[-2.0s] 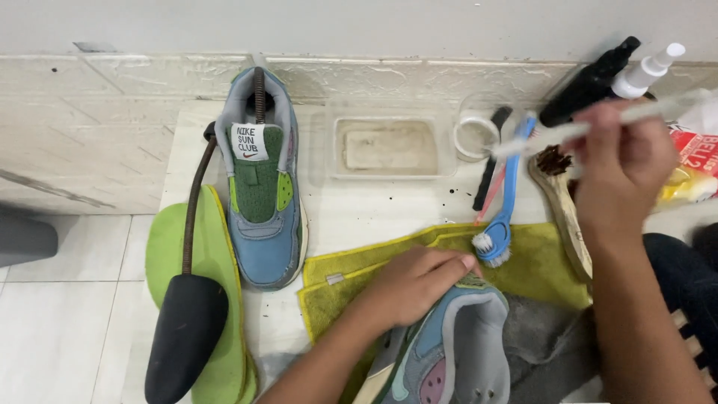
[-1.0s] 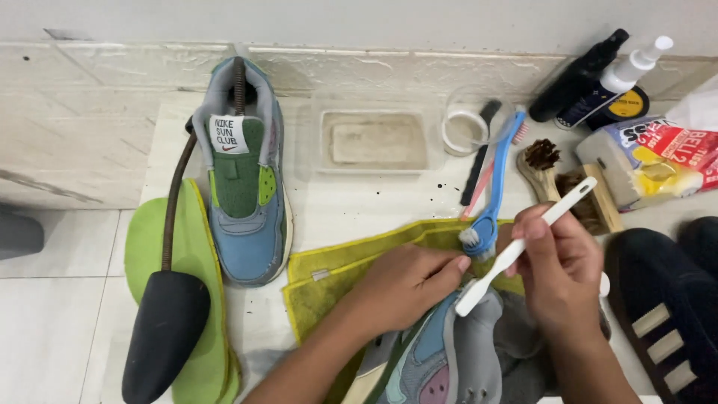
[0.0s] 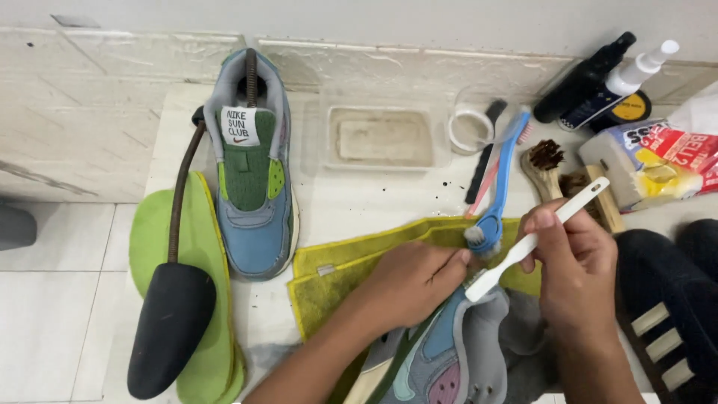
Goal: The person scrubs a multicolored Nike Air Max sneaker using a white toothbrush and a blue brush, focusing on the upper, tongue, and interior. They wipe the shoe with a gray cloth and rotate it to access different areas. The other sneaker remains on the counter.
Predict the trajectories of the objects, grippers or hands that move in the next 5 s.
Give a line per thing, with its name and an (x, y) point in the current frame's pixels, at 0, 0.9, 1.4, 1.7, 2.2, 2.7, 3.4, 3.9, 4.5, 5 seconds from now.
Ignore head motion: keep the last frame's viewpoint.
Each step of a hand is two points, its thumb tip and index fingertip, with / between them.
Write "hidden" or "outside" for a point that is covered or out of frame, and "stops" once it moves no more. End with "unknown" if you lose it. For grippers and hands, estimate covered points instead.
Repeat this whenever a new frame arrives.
white toothbrush: (535, 237) (506, 272) (515, 262) (513, 269) (522, 261) (529, 270) (529, 274) (511, 272) (514, 280) (512, 284)
left hand: (467, 255)/(435, 288) (464, 259)/(446, 291) (465, 258)/(438, 289) (465, 256)/(438, 290) (464, 256)/(446, 290) (466, 256)/(442, 289) (464, 256)/(463, 281) (462, 256)/(448, 285) (462, 255)/(456, 284) (464, 257)/(471, 275)
right hand: (541, 209)/(528, 231) (509, 250)/(498, 270) (519, 240)/(509, 260) (517, 243)/(506, 268) (525, 241)/(509, 261) (520, 279)/(494, 283) (521, 271)/(500, 277) (500, 273)/(483, 281) (501, 278)/(484, 283) (497, 283)/(482, 288)

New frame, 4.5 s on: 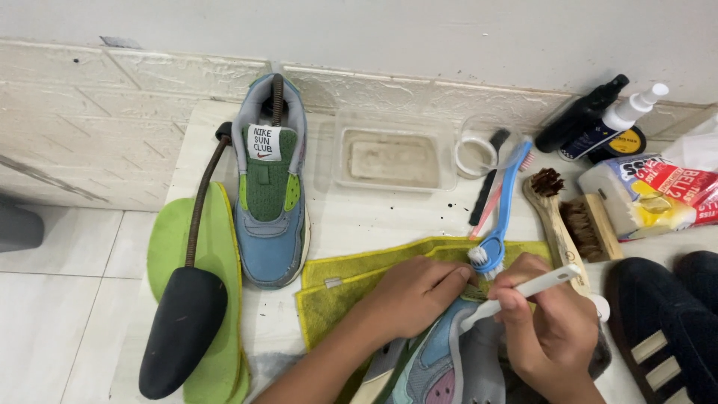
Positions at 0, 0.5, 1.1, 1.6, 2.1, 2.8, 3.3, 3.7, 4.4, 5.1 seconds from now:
white toothbrush: (518, 293) (517, 296) (540, 290) (542, 289) (617, 216) (512, 151) (524, 257) (517, 263) (483, 262) (489, 270)
left hand: (469, 271)/(461, 299) (470, 272)/(476, 291) (467, 273)/(467, 295) (468, 274)/(458, 299) (467, 270)/(477, 293) (466, 272)/(476, 293) (469, 270)/(479, 288) (468, 270)/(482, 290) (470, 271)/(463, 300) (477, 272)/(456, 304)
right hand: (507, 289)/(491, 296) (503, 294)/(488, 300) (540, 279)/(518, 286) (542, 280)/(521, 287) (627, 208)/(626, 205) (515, 154)/(499, 151) (530, 231)/(518, 249) (520, 254)/(502, 265) (482, 259)/(474, 279) (488, 265)/(479, 284)

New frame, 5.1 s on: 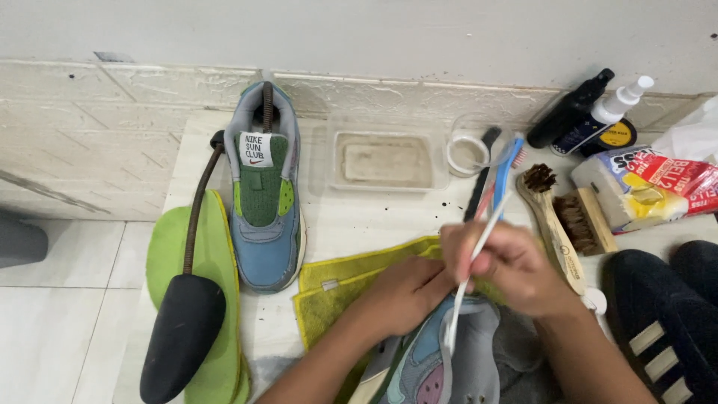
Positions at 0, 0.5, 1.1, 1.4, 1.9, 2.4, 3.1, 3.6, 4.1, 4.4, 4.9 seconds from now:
white toothbrush: (472, 267) (477, 276) (489, 283) (492, 306) (446, 383) (482, 390) (539, 402) (587, 280) (622, 191) (531, 138) (608, 182)
blue, green and gray Nike sneaker: (425, 364) (424, 365) (424, 363) (422, 363) (408, 372) (418, 364) (449, 373) (427, 273) (396, 264) (412, 277) (424, 284)
left hand: (466, 269)/(448, 303) (457, 268)/(466, 296) (457, 270)/(449, 299) (455, 270)/(448, 301) (463, 269)/(440, 302) (456, 271)/(468, 290) (450, 272)/(486, 268) (346, 247)/(421, 184) (311, 203)/(367, 172) (349, 200)/(381, 184) (358, 206)/(415, 193)
right hand: (470, 263)/(463, 281) (484, 275)/(467, 292) (492, 288)/(474, 304) (490, 316)/(471, 330) (448, 371)/(423, 362) (439, 403)/(441, 391) outside/(471, 367) (517, 285)/(523, 254) (610, 176)/(600, 184) (527, 129)/(531, 130) (628, 162)/(615, 169)

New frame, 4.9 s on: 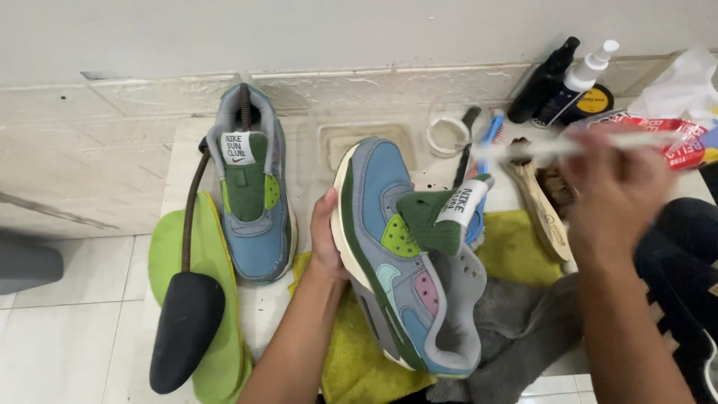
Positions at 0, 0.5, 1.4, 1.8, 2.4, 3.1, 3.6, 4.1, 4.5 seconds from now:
white toothbrush: (572, 145) (526, 274) (484, 125) (517, 115) (546, 87) hidden hidden hidden hidden
blue, green and gray Nike sneaker: (404, 258) (413, 252) (411, 280) (396, 297) (407, 304) (411, 309) (414, 313) stops
left hand: (335, 190)/(390, 174) (357, 201)/(384, 193) (369, 208)/(396, 220) (384, 218)/(410, 233) (402, 219)/(420, 237) (408, 225)/(424, 243) (403, 235)/(429, 231) (409, 237)/(419, 240) (407, 235)/(419, 239)
right hand: (588, 123)/(577, 132) (530, 261)/(515, 275) (485, 120)/(499, 124) (515, 111)/(523, 116) (583, 115)/(583, 111) (534, 310)/(545, 328) (510, 296)/(528, 318) (528, 322)/(536, 353) (529, 344)/(527, 368)

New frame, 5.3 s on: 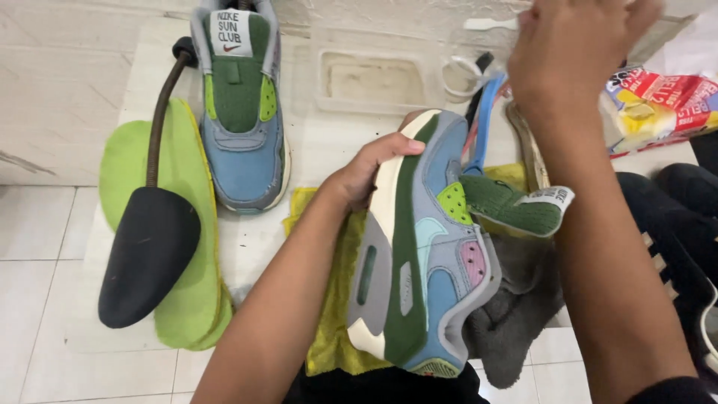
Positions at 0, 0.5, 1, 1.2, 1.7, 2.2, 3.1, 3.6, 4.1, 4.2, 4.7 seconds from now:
white toothbrush: (505, 24) (585, 31) (534, 212) (515, 279) hidden hidden (662, 225) (548, 262) (524, 252) (523, 253) (515, 259)
blue, green and gray Nike sneaker: (424, 247) (428, 247) (439, 252) (438, 248) (444, 248) (432, 250) (433, 252) (447, 245) stops
left hand: (417, 146)/(442, 136) (422, 150)/(458, 115) (436, 151)/(464, 116) (437, 154)/(464, 117) (440, 157)/(466, 122) (429, 154)/(459, 117) (428, 156)/(459, 121) (436, 160)/(475, 122) (449, 168)/(479, 131) stops
right hand: (535, 11)/outside (626, 24)/(625, 34) (536, 267)/(540, 299) (544, 257)/(547, 292) (555, 238)/(566, 260) unknown

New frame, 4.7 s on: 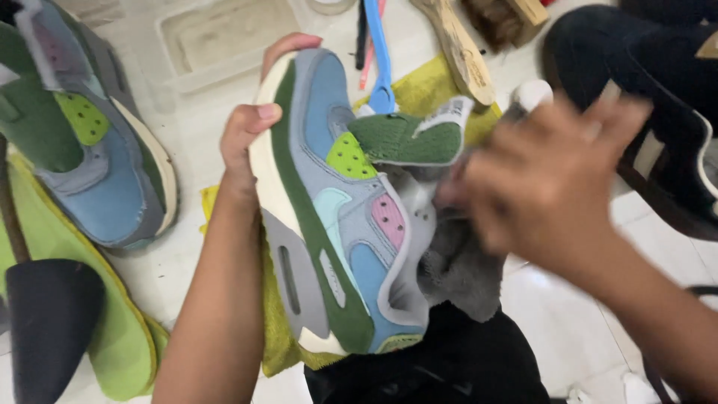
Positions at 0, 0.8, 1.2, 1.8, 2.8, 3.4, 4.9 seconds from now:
white toothbrush: (432, 191) outside outside hidden (387, 259) outside (413, 254)
blue, green and gray Nike sneaker: (339, 208) (348, 236) (340, 241) (306, 272) (290, 274) (277, 275) (299, 272)
left hand: (277, 121)/(318, 50) (364, 159)/(292, 68) (403, 290)/(314, 147) (376, 316)/(295, 200) (353, 303)/(275, 197) (330, 304)/(254, 199) (358, 300)/(280, 201)
right hand: (441, 163)/(477, 185) outside outside unknown

